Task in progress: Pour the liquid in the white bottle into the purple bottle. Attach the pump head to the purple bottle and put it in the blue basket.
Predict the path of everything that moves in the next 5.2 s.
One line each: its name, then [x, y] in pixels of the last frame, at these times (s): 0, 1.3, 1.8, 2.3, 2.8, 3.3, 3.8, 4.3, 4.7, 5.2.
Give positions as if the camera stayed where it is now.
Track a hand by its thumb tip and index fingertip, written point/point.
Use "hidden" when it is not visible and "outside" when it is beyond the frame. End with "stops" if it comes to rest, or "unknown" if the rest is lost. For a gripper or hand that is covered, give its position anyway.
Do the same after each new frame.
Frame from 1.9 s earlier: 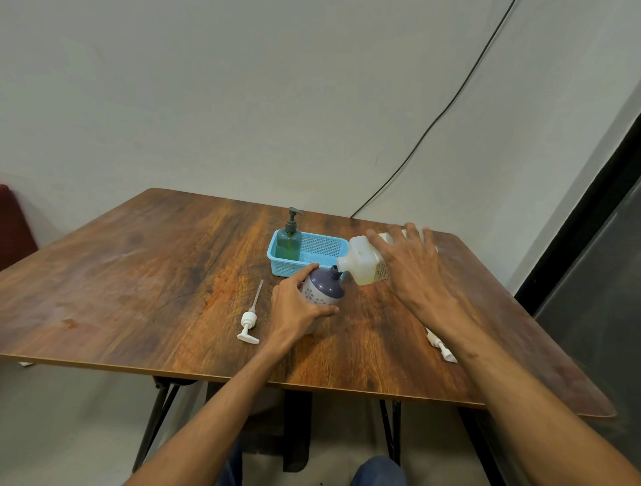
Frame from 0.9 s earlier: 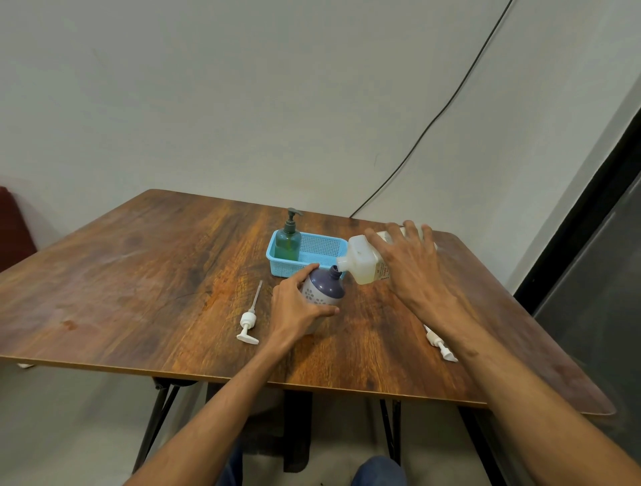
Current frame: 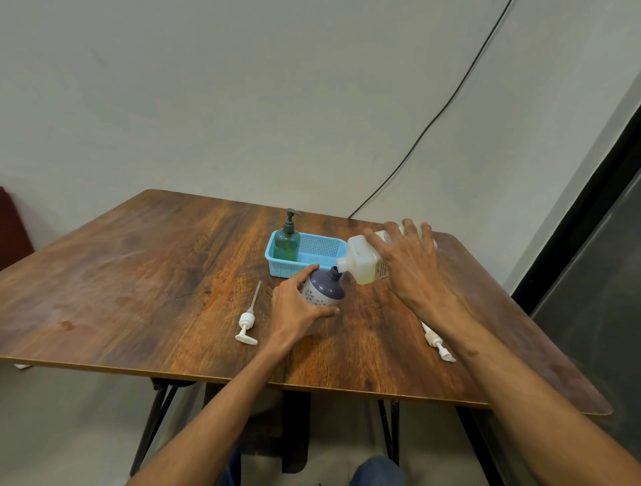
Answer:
purple bottle: [322, 292] [323, 293] [324, 293] [325, 294] [325, 295] [324, 297] [321, 300] [318, 304] stops
white rectangular bottle: [376, 257] [375, 256] [376, 255] [376, 256] [377, 258] [378, 273] [388, 295] [385, 304] stops
left hand: [340, 310]/[313, 267] [342, 311]/[314, 269] [343, 311]/[316, 269] [344, 311]/[317, 269] [343, 312]/[317, 270] [343, 311]/[315, 270] [339, 311]/[312, 273] [336, 316]/[310, 277] [339, 317]/[301, 269] [284, 308]/[283, 290]
right hand: [392, 280]/[373, 233] [395, 281]/[374, 235] [395, 281]/[374, 234] [396, 276]/[375, 232] [395, 279]/[374, 234] [377, 295]/[378, 245] [359, 309]/[397, 275] [358, 315]/[397, 284] [359, 317]/[404, 288] [310, 306]/[332, 291]

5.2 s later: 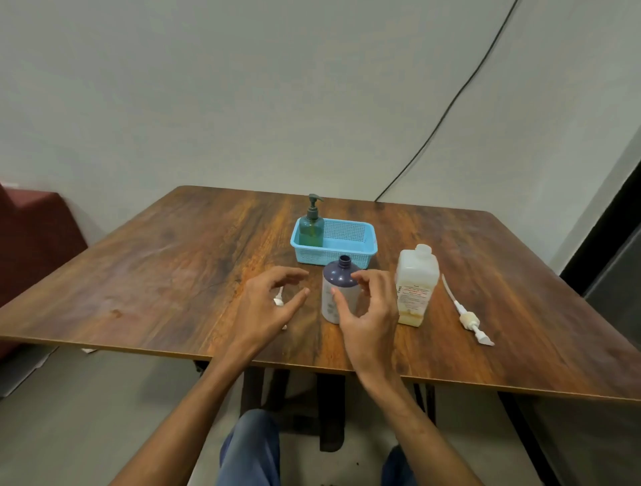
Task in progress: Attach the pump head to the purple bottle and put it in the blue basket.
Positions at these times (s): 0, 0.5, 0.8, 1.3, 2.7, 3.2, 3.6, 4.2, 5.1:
small white pump head: [278, 300] [276, 304] [275, 304] [279, 247] [344, 234] [345, 254] stops
left hand: [307, 292]/[306, 274] [295, 306]/[278, 286] [282, 305]/[279, 298] [289, 253]/[280, 238] [352, 242]/[343, 232] [355, 260]/[345, 259] [355, 261]/[333, 238] [358, 260]/[340, 247] [348, 259]/[338, 238]
right hand: [333, 289]/[355, 274] [317, 295]/[362, 268] [319, 295]/[360, 269] [319, 294]/[359, 268] [318, 295]/[360, 267] [318, 295]/[358, 267] [322, 296]/[359, 267] [327, 296]/[360, 266] [321, 294]/[357, 267]

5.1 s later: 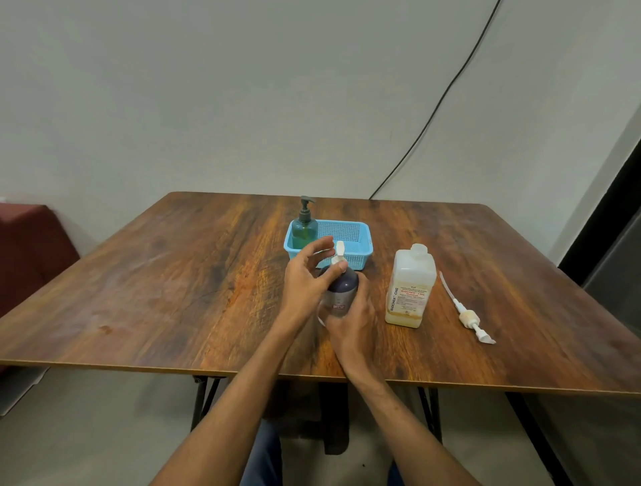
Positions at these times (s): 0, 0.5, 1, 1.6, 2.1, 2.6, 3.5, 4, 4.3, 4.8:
purple bottle: [340, 294] [340, 294] [339, 295] [339, 295] [337, 295] [340, 246] [350, 237] [350, 240] [350, 239] [336, 212]
small white pump head: [339, 261] [338, 260] [339, 260] [339, 260] [340, 261] [344, 213] [352, 211] [353, 215] [353, 215] [337, 190]
left hand: [343, 263]/[331, 241] [339, 264]/[332, 246] [343, 268]/[340, 256] [344, 267]/[342, 256] [335, 300]/[325, 264] [338, 248]/[331, 218] [350, 235]/[340, 217] [351, 238]/[341, 220] [349, 238]/[338, 222] [310, 246]/[292, 227]
right hand: [317, 299]/[352, 270] [315, 301]/[352, 270] [316, 302]/[351, 270] [315, 303]/[349, 269] [321, 303]/[348, 270] [328, 255]/[348, 224] [351, 237]/[366, 219] [349, 242]/[366, 224] [347, 242]/[364, 224] [345, 252]/[374, 235]

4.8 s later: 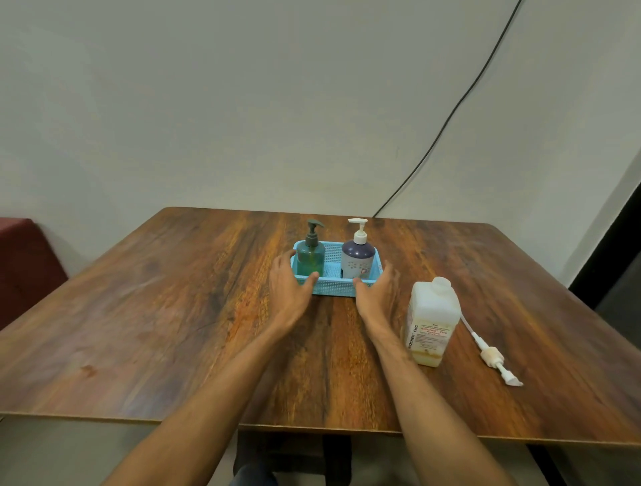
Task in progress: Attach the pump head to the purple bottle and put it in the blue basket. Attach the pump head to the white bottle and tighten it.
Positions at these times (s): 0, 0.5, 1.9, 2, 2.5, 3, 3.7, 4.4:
blue plastic basket: [335, 270] [335, 270] [324, 243] stops
left hand: [317, 273]/[298, 253] [313, 275]/[300, 264] [293, 245]/[285, 241] [292, 246]/[283, 241] [295, 243]/[280, 232] [331, 286]/[319, 263] [408, 363]/[387, 323] [455, 337]/[418, 283]
right hand: [354, 279]/[385, 261] [353, 276]/[377, 268] [356, 250]/[355, 245] [355, 250]/[354, 245] [352, 246]/[361, 240] [356, 283]/[368, 264] [452, 357]/[458, 344] [485, 360]/[494, 349]

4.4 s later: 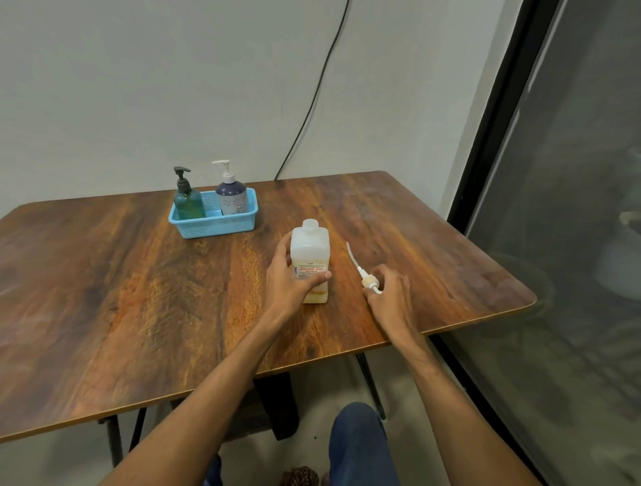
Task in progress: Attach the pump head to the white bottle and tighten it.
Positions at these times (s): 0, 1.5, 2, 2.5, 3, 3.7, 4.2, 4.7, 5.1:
white pump head with cream collar: [370, 282] [332, 177] [317, 201] [311, 217] [311, 218] [306, 219] stops
right hand: [364, 287]/[370, 276] [330, 180]/[334, 172] [315, 208]/[322, 198] [308, 223]/[317, 214] [316, 225]/[306, 216] [306, 234]/[307, 191] [304, 235]/[309, 197] [301, 234]/[312, 197] [294, 233]/[309, 196]

